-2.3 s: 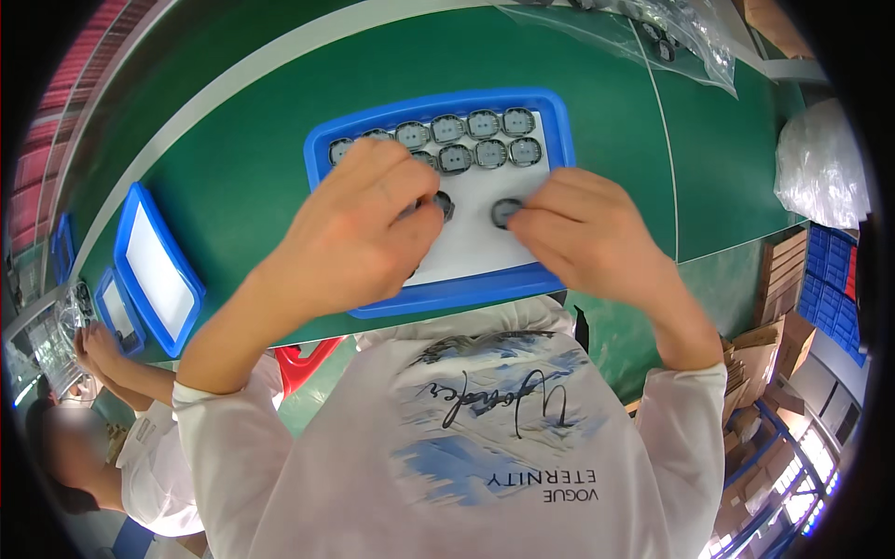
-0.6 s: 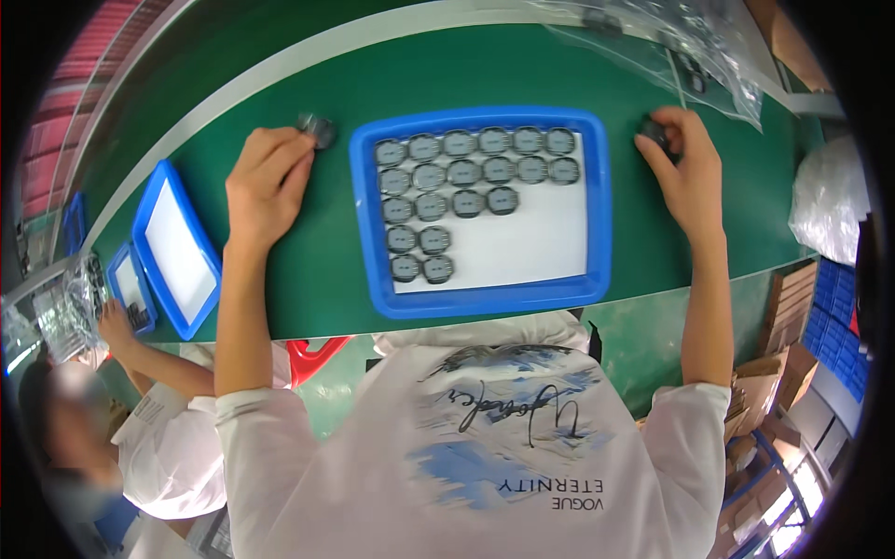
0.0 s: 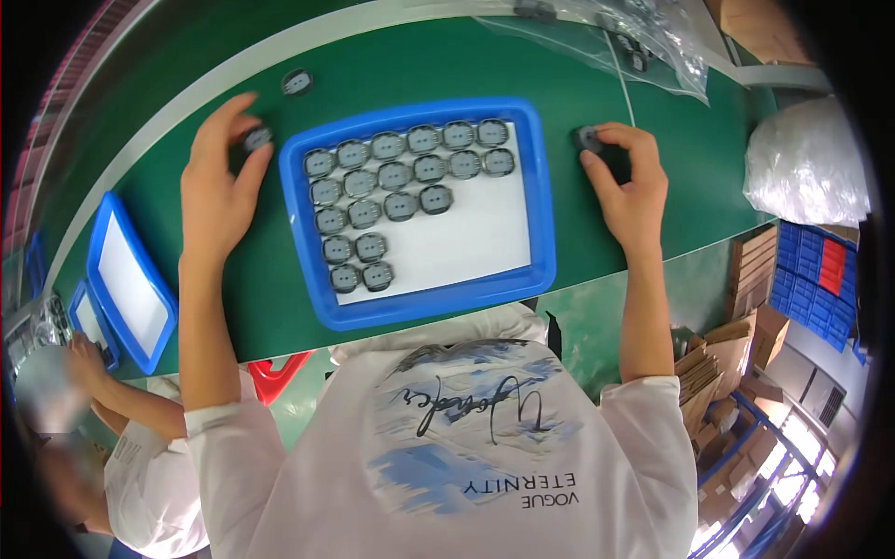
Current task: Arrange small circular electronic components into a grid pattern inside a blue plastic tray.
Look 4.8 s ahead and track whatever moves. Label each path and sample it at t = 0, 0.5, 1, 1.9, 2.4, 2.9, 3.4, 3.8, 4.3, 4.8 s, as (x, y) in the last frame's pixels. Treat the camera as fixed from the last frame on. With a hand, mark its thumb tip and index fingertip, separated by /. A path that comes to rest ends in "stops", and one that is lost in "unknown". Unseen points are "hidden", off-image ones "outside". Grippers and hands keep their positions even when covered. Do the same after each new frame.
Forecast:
round gray component: (256, 140) (259, 177) (407, 235) stops
round gray component: (587, 138) (578, 144) (598, 184) (439, 230) stops
round gray component: (295, 82) (295, 82) (295, 82) (261, 118) (274, 128) (255, 212) (235, 220) (223, 224) (410, 279) (413, 266)
round gray component: hidden hidden hidden hidden hidden (615, 182) (612, 185) (610, 186) (455, 267) (442, 259)
left hand: (260, 147)/(265, 120) (265, 201)/(258, 188) (394, 259)/(393, 256) (263, 140)/(260, 121) (284, 139)/(264, 138) (267, 236)/(264, 219) (246, 245)/(244, 232) (234, 241)/(224, 236) (393, 302)/(388, 297) (399, 290)/(398, 271)
right hand: (590, 156)/(600, 138) (582, 168)/(583, 122) (599, 207)/(604, 198) (620, 87)/(630, 63) (601, 127)/(622, 127) (617, 206)/(617, 186) (618, 201)/(619, 184) (618, 203)/(618, 192) (484, 286)/(478, 279) (467, 278)/(463, 268)

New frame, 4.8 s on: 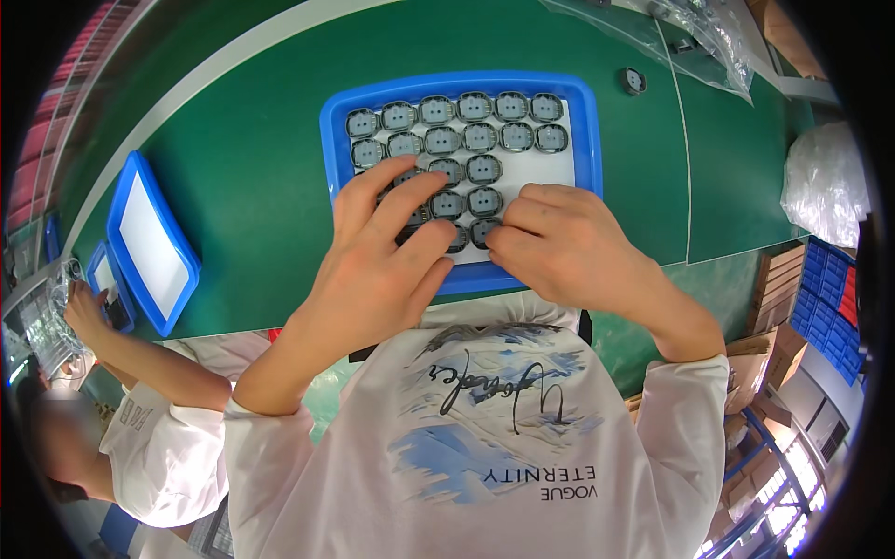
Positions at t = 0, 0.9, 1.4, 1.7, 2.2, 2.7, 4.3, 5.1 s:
round gray component: (635, 81) (635, 81) (608, 100) (534, 172) (510, 166) stops
round gray component: hidden hidden hidden hidden hidden outside (508, 193) (513, 199)
round gray component: hidden hidden hidden hidden hidden (661, 93) (556, 168) (546, 166)
left hand: (435, 264)/(437, 242) (380, 262)/(382, 191) (357, 199)/(325, 120) (353, 177)/(325, 115) (382, 108)/(388, 71) outside (508, 218)/(516, 204) outside
right hand: (507, 257)/(505, 245) (651, 126)/(657, 104) (614, 121)/(624, 109) (559, 201)/(557, 190) (592, 94)/(602, 70) (649, 101)/(660, 91) (563, 194)/(566, 182) (666, 11)/(679, 10)

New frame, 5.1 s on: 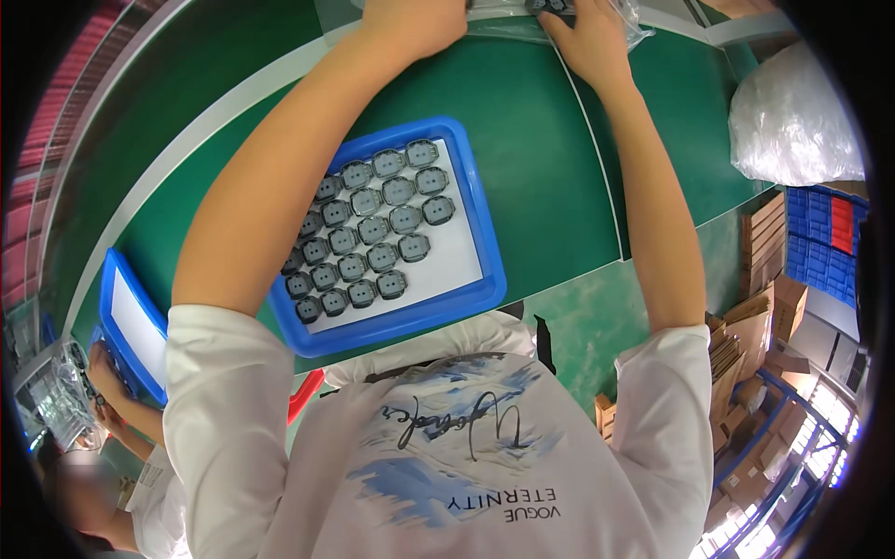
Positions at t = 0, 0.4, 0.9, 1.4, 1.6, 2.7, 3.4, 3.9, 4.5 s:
round gray component: hidden (536, 9) (267, 121) (236, 223) (234, 225) (425, 273) (407, 277) stops
round gray component: (557, 6) (559, 27) (575, 148) (573, 156) (571, 152) (442, 238) (432, 239) stops
left hand: outside (504, 23)/(498, 9) (277, 136)/(275, 112) (241, 232)/(231, 220) (242, 227)/(229, 217) (424, 296)/(427, 285) (400, 303)/(400, 285) (232, 283)/(228, 280) (249, 270)/(244, 264)
right hand: (559, 8)/(574, 2) (552, 34)/(568, 28) (585, 164)/(585, 150) (582, 170)/(579, 155) (582, 168)/(580, 153) (480, 261)/(465, 251) (539, 22)/(552, 2) (576, 162)/(573, 145) (540, 171)/(520, 135)

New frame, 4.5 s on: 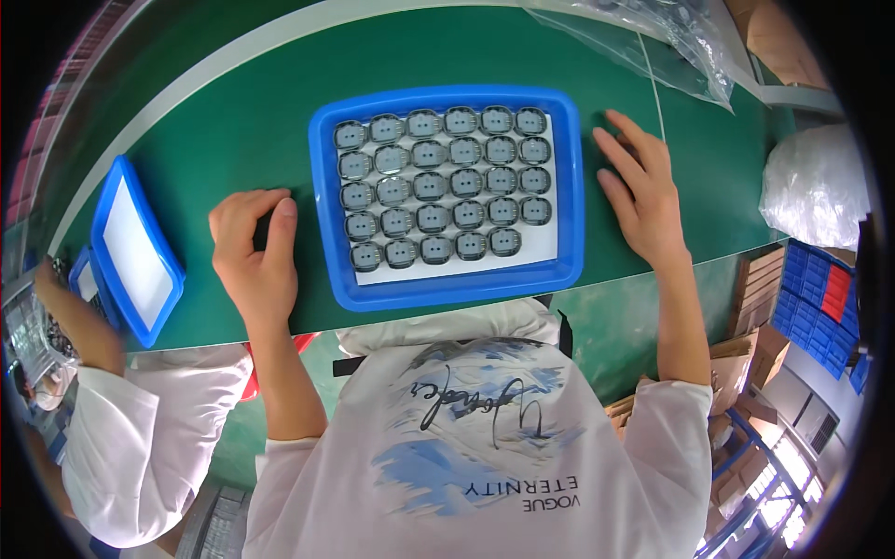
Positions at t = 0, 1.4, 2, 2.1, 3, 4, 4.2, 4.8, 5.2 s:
blue plastic tray: (447, 194) (447, 194) (425, 191) (420, 187) outside stops
blue plastic tray: (137, 250) (137, 250) (137, 250) (137, 250) (137, 250) (109, 219) (362, 193) (517, 192) (515, 188)
left hand: (285, 207)/(280, 200) (272, 208)/(269, 204) (288, 261)/(267, 187) (265, 246)/(259, 180) (141, 74)/(141, 72) (52, 183)/(56, 182) (218, 149)/(221, 153) (417, 177)/(417, 109) (430, 166)/(440, 133)
right hand: (605, 170)/(600, 133) (543, 272)/(536, 263) (553, 218)/(558, 166) (549, 204)/(550, 152) (424, 57)/(411, 35) (572, 19)/outside (563, 44)/(578, 11) (494, 185)/(497, 141) (544, 204)/(537, 151)

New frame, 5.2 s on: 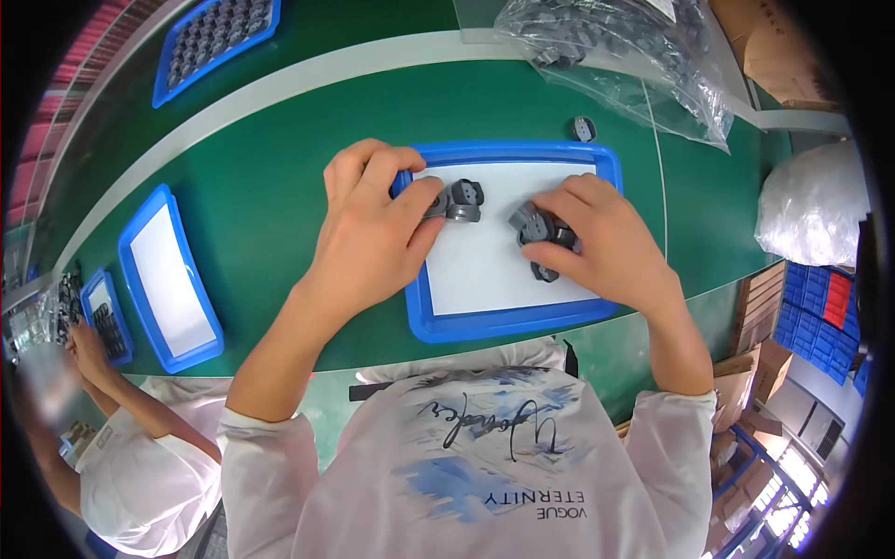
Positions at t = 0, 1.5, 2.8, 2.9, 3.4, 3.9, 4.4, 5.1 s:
round gray component: (582, 129) (582, 129) (582, 129) (582, 129) (582, 129) (583, 125) (603, 120) (600, 106)
round gray component: (436, 203) (430, 177) (415, 185) stops
round gray component: hidden hidden (495, 222) (496, 223) (459, 210) (452, 207) stops
round gray component: hidden hidden (495, 258) (495, 258) (495, 258) (497, 262) (428, 245) (422, 234)
left hand: (425, 216)/(434, 184) (423, 197)/(431, 175) (422, 223)/(426, 212) (423, 223)/(427, 212) (420, 226)/(425, 210) (473, 284)/(503, 264) (416, 274)/(440, 254) (410, 258)/(413, 253)
right hand: (537, 252)/(531, 199) (497, 195)/(476, 182) (498, 220)/(501, 197) (504, 221)/(513, 198) (481, 227)/(480, 211) (578, 109)/(586, 97) (610, 125)/(613, 111) (608, 128)/(601, 109)

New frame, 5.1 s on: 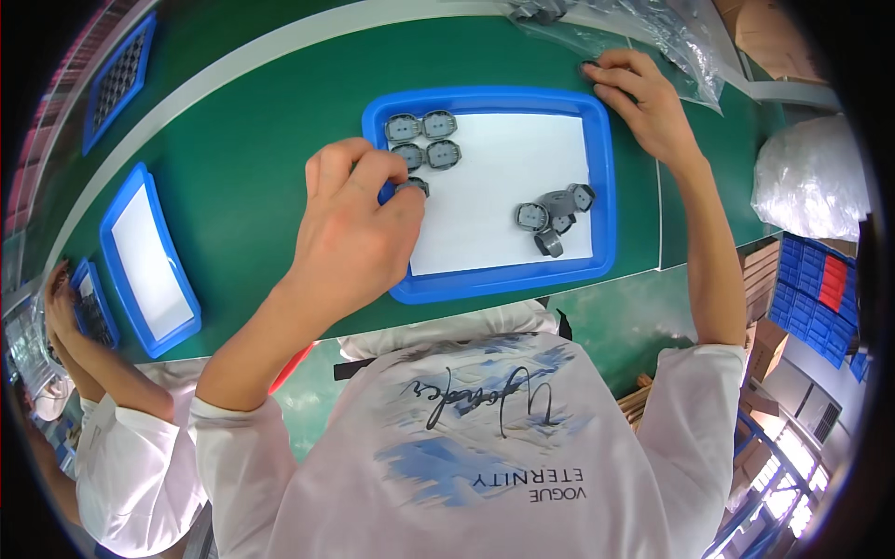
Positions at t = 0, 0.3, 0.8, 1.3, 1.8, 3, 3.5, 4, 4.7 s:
round gray component: (593, 67) (537, 128) (449, 184) stops
round gray component: (531, 215) (531, 215) (531, 215) (531, 215) (531, 215) (454, 236) (416, 224) stops
round gray component: hidden hidden hidden hidden hidden hidden (545, 197) (540, 167) (449, 217)
left hand: (402, 213)/(405, 207) (405, 208)/(404, 205) (406, 212)/(417, 197) (443, 195)/(435, 167) (447, 165)/(439, 149) (439, 259)/(443, 246) (409, 241)/(406, 230) stops
right hand: (601, 88)/(594, 70) (562, 147)/(557, 132) (469, 204)/(468, 198) (571, 200)/(571, 170) (533, 234)/(531, 202) (563, 226)/(546, 194) (556, 205)/(529, 187) (541, 185)/(533, 164) (471, 243)/(464, 231)

